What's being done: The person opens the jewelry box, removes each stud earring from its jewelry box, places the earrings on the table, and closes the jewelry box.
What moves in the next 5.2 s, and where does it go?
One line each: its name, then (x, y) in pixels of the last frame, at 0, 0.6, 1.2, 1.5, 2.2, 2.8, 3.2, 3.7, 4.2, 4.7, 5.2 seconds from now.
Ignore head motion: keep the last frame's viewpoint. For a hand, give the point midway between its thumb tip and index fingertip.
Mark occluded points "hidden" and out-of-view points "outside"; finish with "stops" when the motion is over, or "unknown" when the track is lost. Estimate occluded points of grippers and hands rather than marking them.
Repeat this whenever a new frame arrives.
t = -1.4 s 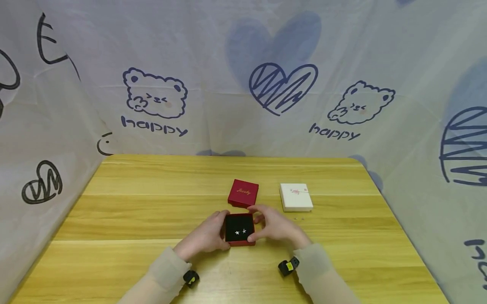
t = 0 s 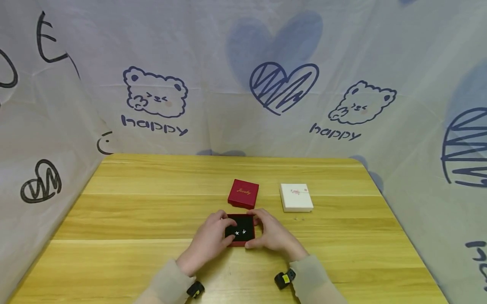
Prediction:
left hand: (234, 227) (235, 227) (235, 229) (235, 229) (234, 229) (228, 223) (211, 212) (189, 206) (179, 204) (174, 208) (172, 213)

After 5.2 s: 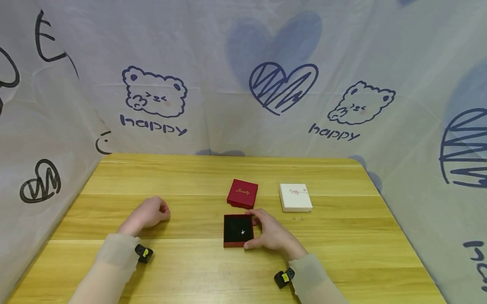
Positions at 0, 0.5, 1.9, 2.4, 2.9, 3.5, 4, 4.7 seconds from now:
left hand: (171, 212) (170, 211) (231, 221) (239, 225) stops

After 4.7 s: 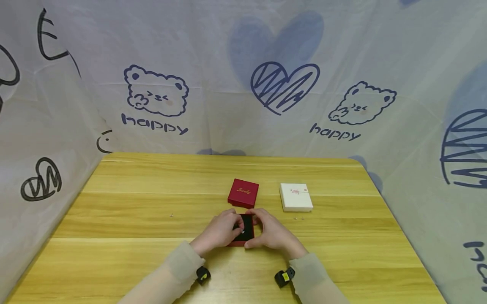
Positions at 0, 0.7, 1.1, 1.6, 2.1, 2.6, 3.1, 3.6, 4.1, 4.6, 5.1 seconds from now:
left hand: (241, 226) (241, 226) (240, 226) (242, 227) (242, 228) (241, 227) (240, 225) (241, 226) (241, 224) (219, 209) (187, 198)

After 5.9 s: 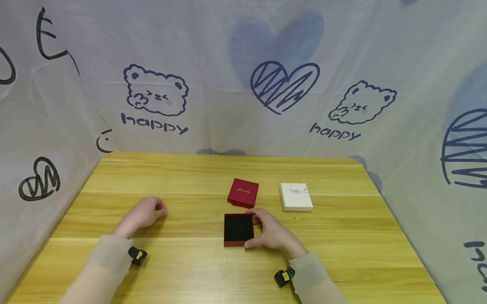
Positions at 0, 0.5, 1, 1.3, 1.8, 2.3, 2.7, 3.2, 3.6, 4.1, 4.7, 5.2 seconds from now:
left hand: (169, 210) (169, 211) (173, 210) (173, 211) (169, 213) (192, 210) (214, 218) (225, 221) stops
right hand: (243, 224) (243, 223) (243, 223) (243, 223) (243, 223) (243, 221) (248, 208) (249, 192) (247, 190) (247, 191) (247, 191) (247, 199)

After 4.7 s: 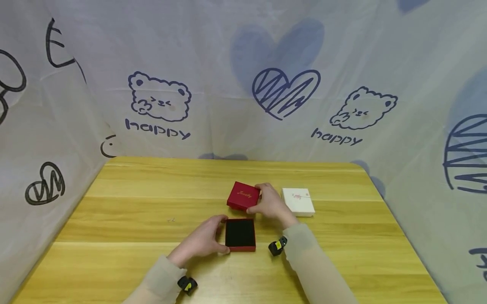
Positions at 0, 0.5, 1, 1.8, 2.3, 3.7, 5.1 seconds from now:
red jewelry box base: (240, 235) (240, 235) (240, 235) (240, 235) (240, 235) (243, 248) (243, 248)
red jewelry box lid: (243, 197) (243, 206) (242, 216) (240, 228) (240, 230) stops
right hand: (249, 195) (249, 203) (249, 212) (246, 224) (246, 225) stops

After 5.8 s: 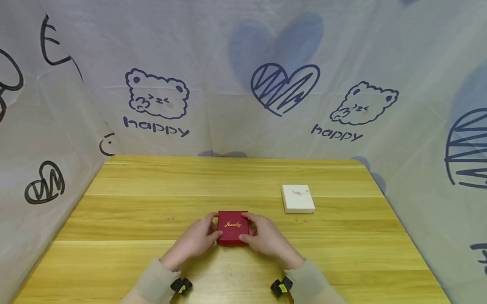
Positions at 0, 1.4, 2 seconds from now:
red jewelry box base: (232, 244) (191, 213) (182, 211)
red jewelry box lid: (233, 226) (192, 198) (183, 196)
left hand: (221, 219) (183, 192) (174, 191)
right hand: (239, 220) (203, 194) (196, 192)

